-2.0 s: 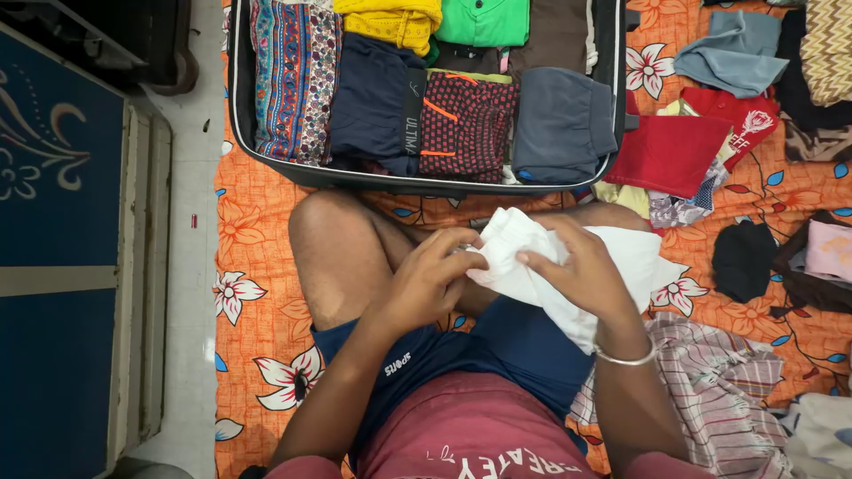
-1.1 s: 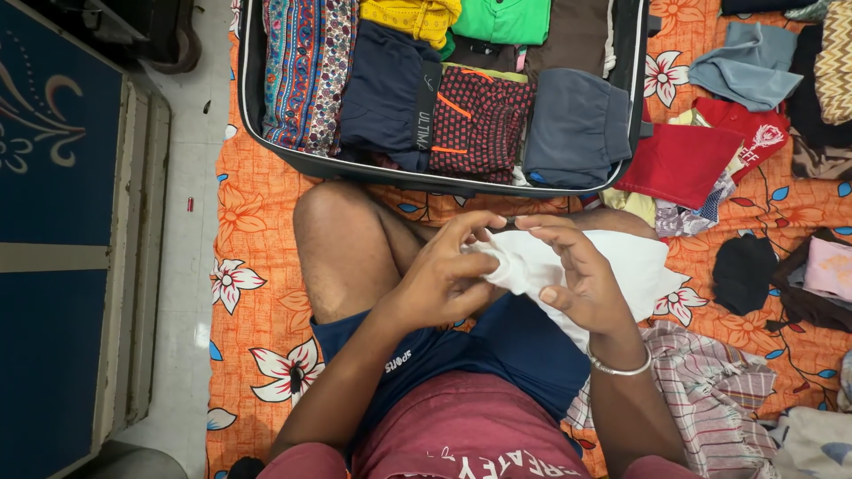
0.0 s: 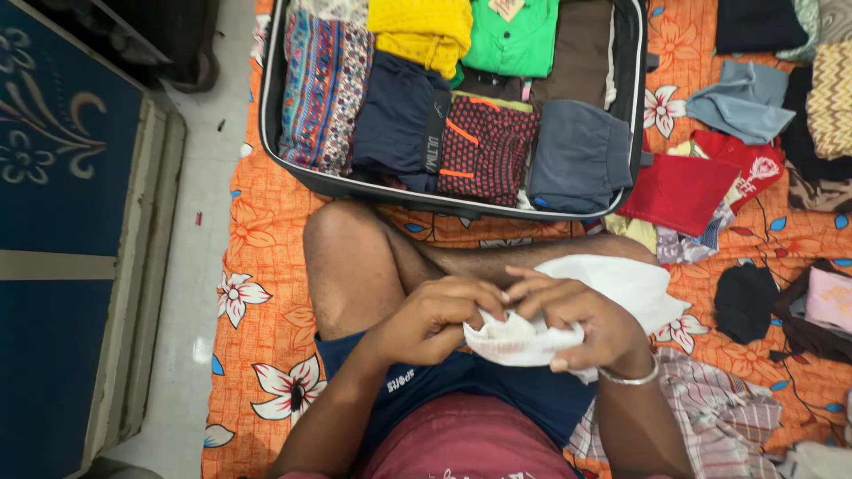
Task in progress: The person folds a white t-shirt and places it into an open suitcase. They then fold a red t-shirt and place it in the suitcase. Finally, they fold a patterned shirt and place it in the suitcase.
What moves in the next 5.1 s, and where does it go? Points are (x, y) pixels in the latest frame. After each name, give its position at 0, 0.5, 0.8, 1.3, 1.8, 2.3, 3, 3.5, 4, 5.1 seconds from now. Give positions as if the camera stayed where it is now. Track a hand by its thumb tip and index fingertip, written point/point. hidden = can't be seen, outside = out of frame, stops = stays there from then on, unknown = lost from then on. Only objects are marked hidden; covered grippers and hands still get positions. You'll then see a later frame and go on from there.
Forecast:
white pants: (572, 309) (568, 330) (565, 325) (569, 288) (558, 293) (560, 300) (553, 291) (425, 247) (418, 146) (440, 129)
left hand: (460, 327)/(471, 328) (447, 331)/(464, 330) (449, 328)/(461, 332) (486, 303)/(481, 262) (501, 285)/(504, 258) (489, 260)/(483, 253) (481, 257)/(474, 247) (194, 162)/(198, 170) (67, 21)/(67, 13) (391, 86)/(372, 45)
right hand: (556, 367)/(572, 336) (513, 310)/(497, 271) (522, 314)/(501, 287) (578, 270)/(588, 240) (537, 293)/(546, 245) (540, 272)/(537, 253) (526, 283)/(534, 249) (636, 297)/(638, 277) (806, 178)/(834, 173) (595, 115)/(618, 83)

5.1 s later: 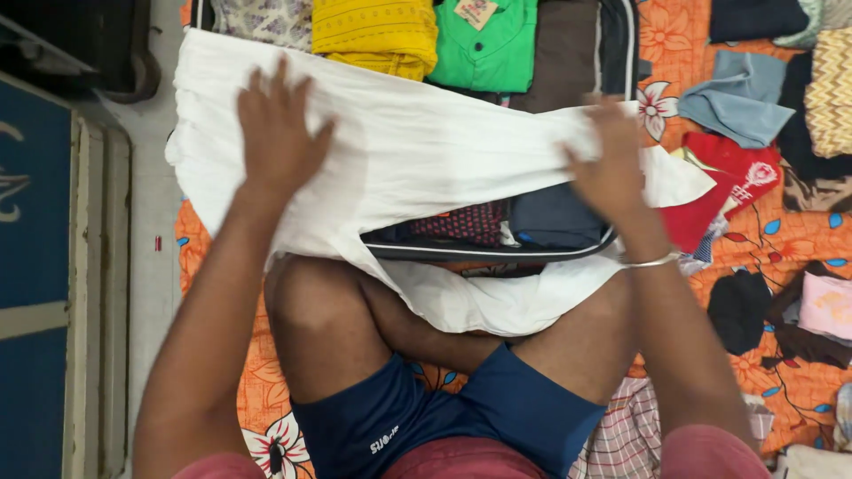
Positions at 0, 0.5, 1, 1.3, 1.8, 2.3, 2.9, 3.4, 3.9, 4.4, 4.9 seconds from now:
white pants: (393, 166) (398, 159) (396, 153) (394, 149) (390, 160) (378, 163) (349, 171) (371, 164) (328, 183) (353, 197) (384, 183)
left hand: (333, 122)/(304, 79) (353, 156)/(333, 114) (351, 157)/(329, 111) (347, 159)/(325, 113) (343, 158)/(322, 114) (352, 177)/(330, 133) (231, 257)/(249, 256) (223, 243)/(240, 227) outside (57, 232)/(49, 210) (50, 225)/(67, 192)
right hand: (562, 146)/(586, 112) (556, 182)/(589, 144) (624, 189)/(633, 172) (671, 173)/(678, 164) (698, 188)/(713, 185) (537, 180)/(566, 142) (478, 285)/(485, 271) (493, 320)/(489, 300) (647, 269)/(661, 255) (709, 317)/(725, 309) (768, 201)/(783, 212)

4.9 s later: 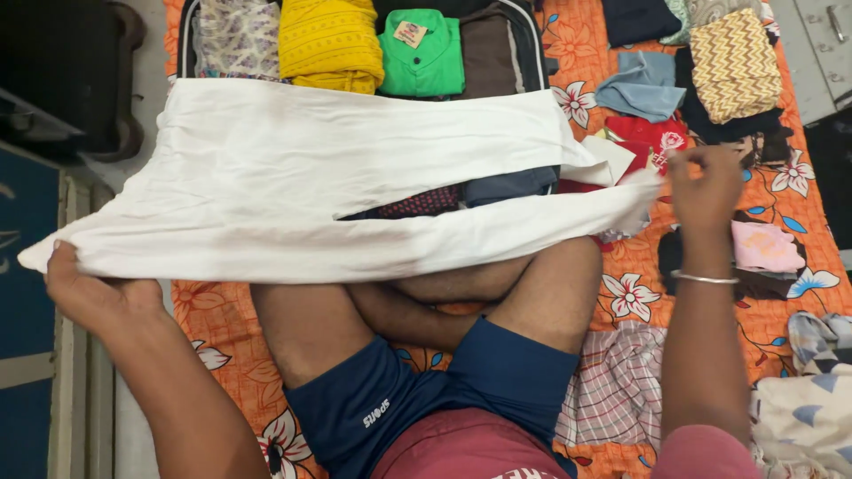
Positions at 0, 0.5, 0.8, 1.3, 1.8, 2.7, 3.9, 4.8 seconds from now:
white pants: (359, 180) (345, 180) (341, 181) (341, 177) (348, 182) (360, 182) (334, 183) (312, 195)
left hand: (61, 245)/(73, 219) (56, 264)/(74, 231) (48, 260)/(67, 243) (33, 262)/(61, 251) (36, 256)/(65, 245) (59, 252)/(82, 237) (47, 254)/(54, 251) (3, 252)/(4, 236)
right hand: (675, 163)/(688, 170) (487, 272)/(496, 264) (404, 310)/(398, 281) (449, 272)/(437, 246) (499, 261)/(499, 251) (460, 263)/(452, 248) (443, 302)/(449, 286) (546, 268)/(555, 249)

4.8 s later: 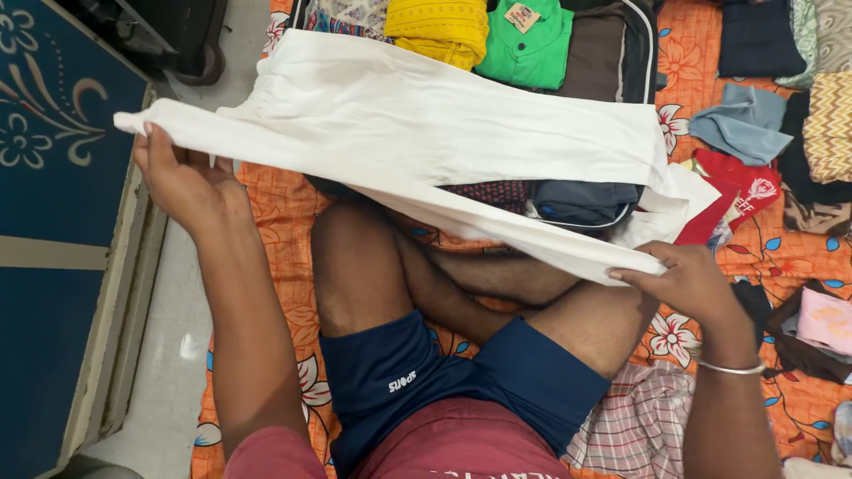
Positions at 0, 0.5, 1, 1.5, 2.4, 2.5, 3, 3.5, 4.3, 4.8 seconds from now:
white pants: (426, 146) (456, 131) (454, 130) (456, 128) (473, 132) (471, 130) (461, 129) (461, 131) (470, 132) (477, 133)
left hand: (151, 131)/(150, 117) (250, 31)/(248, 27) (341, 96)/(319, 65) (343, 103)/(324, 75) (342, 105)/(325, 76) (343, 105)/(325, 75) (344, 105)/(328, 77) (342, 105)/(327, 77) (343, 106)/(329, 79) (348, 102)/(331, 73)
right hand: (623, 278)/(636, 262) (728, 180)/(727, 179) (718, 159)/(716, 164) (693, 175)/(712, 162) (835, 199)/(837, 204) (802, 201)/(800, 206) (708, 187)/(717, 192) (717, 192)/(727, 195) (793, 196)/(806, 207) (685, 178)/(695, 163)

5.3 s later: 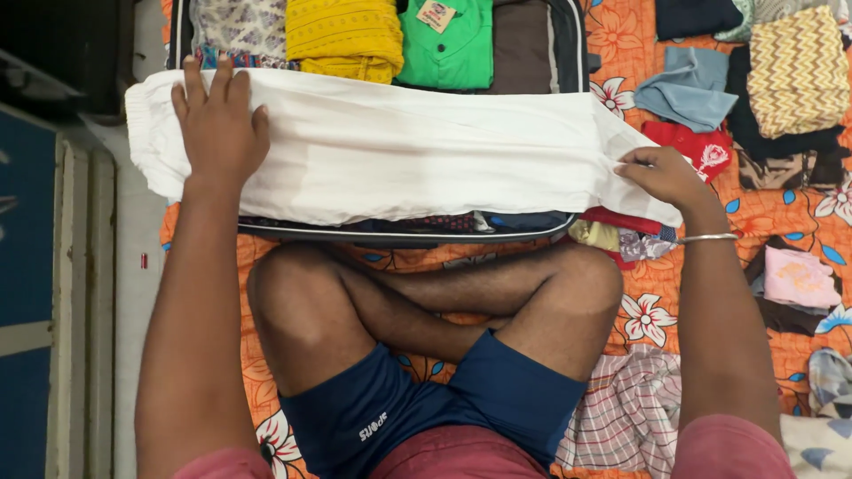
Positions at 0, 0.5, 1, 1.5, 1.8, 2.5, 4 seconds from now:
left hand: (258, 113)/(241, 82) (216, 93)/(223, 85) (206, 94)/(214, 84) (213, 91)/(220, 86) (220, 98)/(225, 90) (217, 99)/(225, 96) (341, 135)/(321, 91)
right hand: (622, 171)/(624, 169) (665, 168)/(657, 175) (647, 212)/(651, 203) (679, 121)/(690, 117) (741, 126)/(728, 146) (712, 127)/(726, 136) (549, 141)/(573, 107)

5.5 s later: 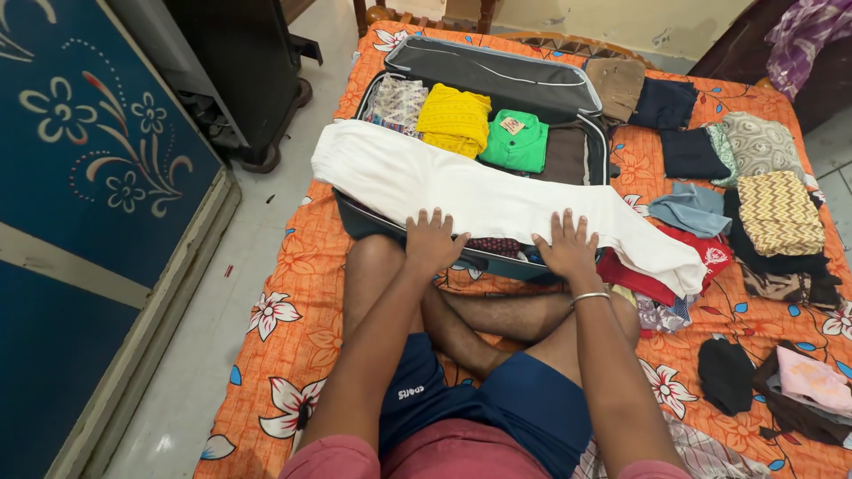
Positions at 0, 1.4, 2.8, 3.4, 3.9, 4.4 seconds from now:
left hand: (466, 236)/(448, 215) (546, 327)/(535, 322) (467, 254)/(459, 246) (469, 265)/(461, 256) (473, 257)/(466, 245) (489, 253)/(480, 232)
right hand: (535, 237)/(557, 214) (497, 273)/(521, 249) (503, 261)/(509, 257) (508, 272)/(510, 265) (506, 270)/(507, 255) (512, 263)/(513, 249)

